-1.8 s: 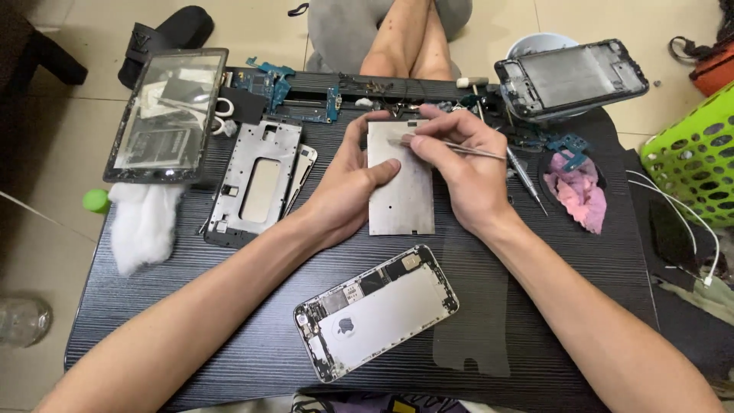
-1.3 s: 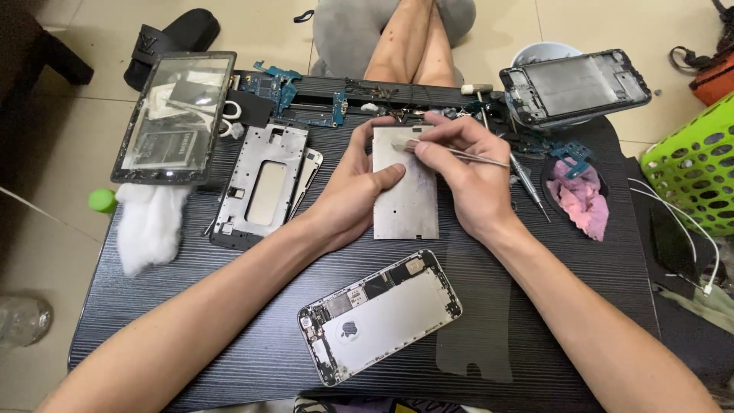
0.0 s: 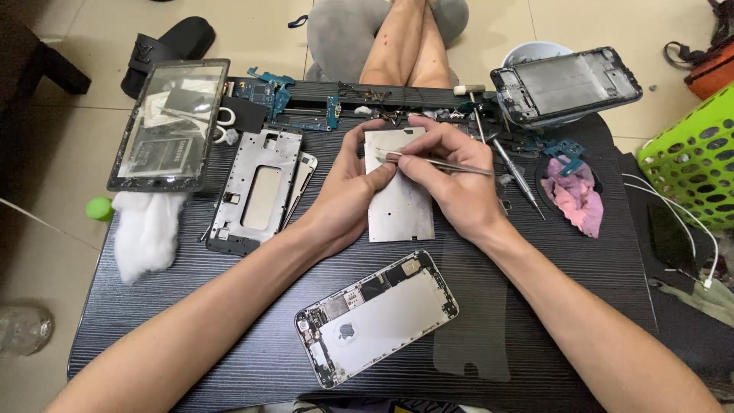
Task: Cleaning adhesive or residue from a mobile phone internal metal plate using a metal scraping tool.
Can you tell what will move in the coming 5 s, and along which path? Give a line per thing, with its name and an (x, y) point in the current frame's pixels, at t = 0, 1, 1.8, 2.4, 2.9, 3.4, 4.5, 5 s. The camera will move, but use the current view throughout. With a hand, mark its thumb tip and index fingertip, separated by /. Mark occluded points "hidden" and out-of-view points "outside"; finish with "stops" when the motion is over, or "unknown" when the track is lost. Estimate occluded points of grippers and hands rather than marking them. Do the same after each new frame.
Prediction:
metal tweezers with small cotton wad: (439, 164) (444, 162) (446, 157) (477, 138) (499, 136) (464, 159) (464, 188) (481, 178)
clear screen protector: (471, 309) (471, 309) (471, 309) (471, 309) (471, 309) (471, 309) (518, 294) (539, 289)
left hand: (392, 163)/(382, 122) (400, 178)/(367, 127) (388, 159)/(373, 124) (394, 158)/(382, 120) (383, 176)/(353, 112) (382, 175)/(351, 112) (379, 174)/(348, 111) (385, 176)/(360, 114)
right hand: (401, 161)/(404, 147) (407, 155)/(410, 142) (413, 148)/(416, 134) (440, 121)/(446, 116) (467, 124)/(469, 118) (430, 149)/(428, 142) (431, 178)/(428, 173) (444, 166)/(443, 159)

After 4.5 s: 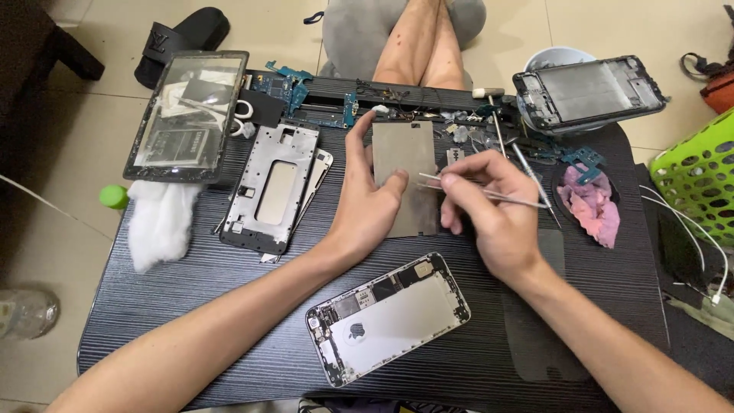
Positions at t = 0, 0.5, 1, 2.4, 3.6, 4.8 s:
metal tweezers with small cotton wad: (483, 192) (500, 183) (470, 171) (472, 154) (459, 152) (465, 149)
clear screen protector: (541, 302) (559, 279) stops
left hand: (396, 173)/(368, 108) (402, 175)/(380, 112) (405, 177)/(381, 118) (406, 171)/(384, 100) (407, 166)/(388, 118) (410, 168)/(393, 124)
right hand: (449, 180)/(446, 174) (463, 168)/(463, 161) (435, 159)/(440, 149) (436, 143)/(442, 134) (419, 140)/(426, 129) (424, 138)/(431, 127)

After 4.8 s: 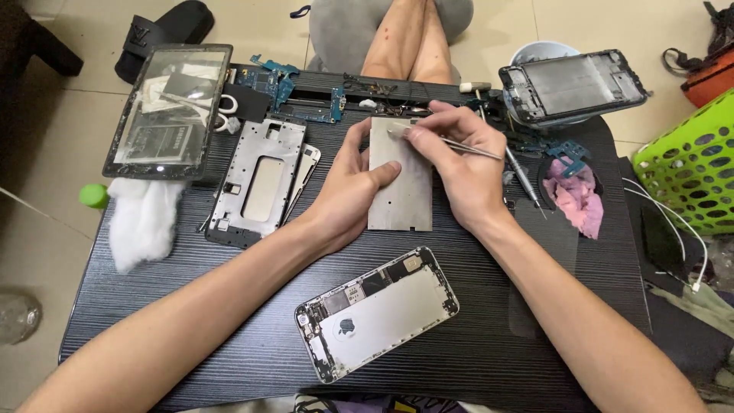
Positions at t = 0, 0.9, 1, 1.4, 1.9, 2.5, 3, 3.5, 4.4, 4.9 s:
metal tweezers with small cotton wad: (452, 145) (447, 148) (442, 151) (446, 145) (446, 149) (426, 161) (438, 162) stops
right hand: (412, 133)/(418, 123) (409, 142)/(409, 127) (400, 146)/(402, 134) (408, 137)/(408, 126) (406, 141)/(407, 127) (394, 158)/(394, 144) (403, 155)/(408, 143) (404, 152)/(408, 141) stops

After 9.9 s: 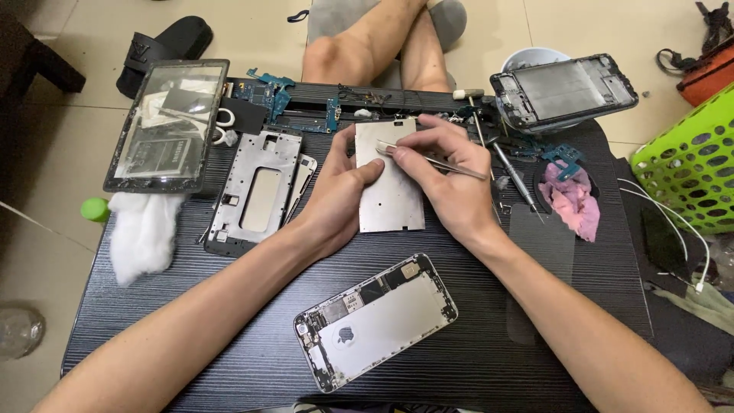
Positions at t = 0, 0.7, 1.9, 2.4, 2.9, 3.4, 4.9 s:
left hand: (380, 161)/(364, 127) (379, 154)/(360, 110) (382, 160)/(372, 129) (383, 157)/(377, 130) (382, 156)/(376, 129) (382, 156)/(374, 128) (387, 156)/(382, 123)
right hand: (397, 153)/(402, 143) (401, 165)/(407, 139) (395, 165)/(405, 160) (402, 162)/(412, 154) (397, 161)/(406, 154) (395, 163)/(402, 154) (397, 157)/(402, 144)

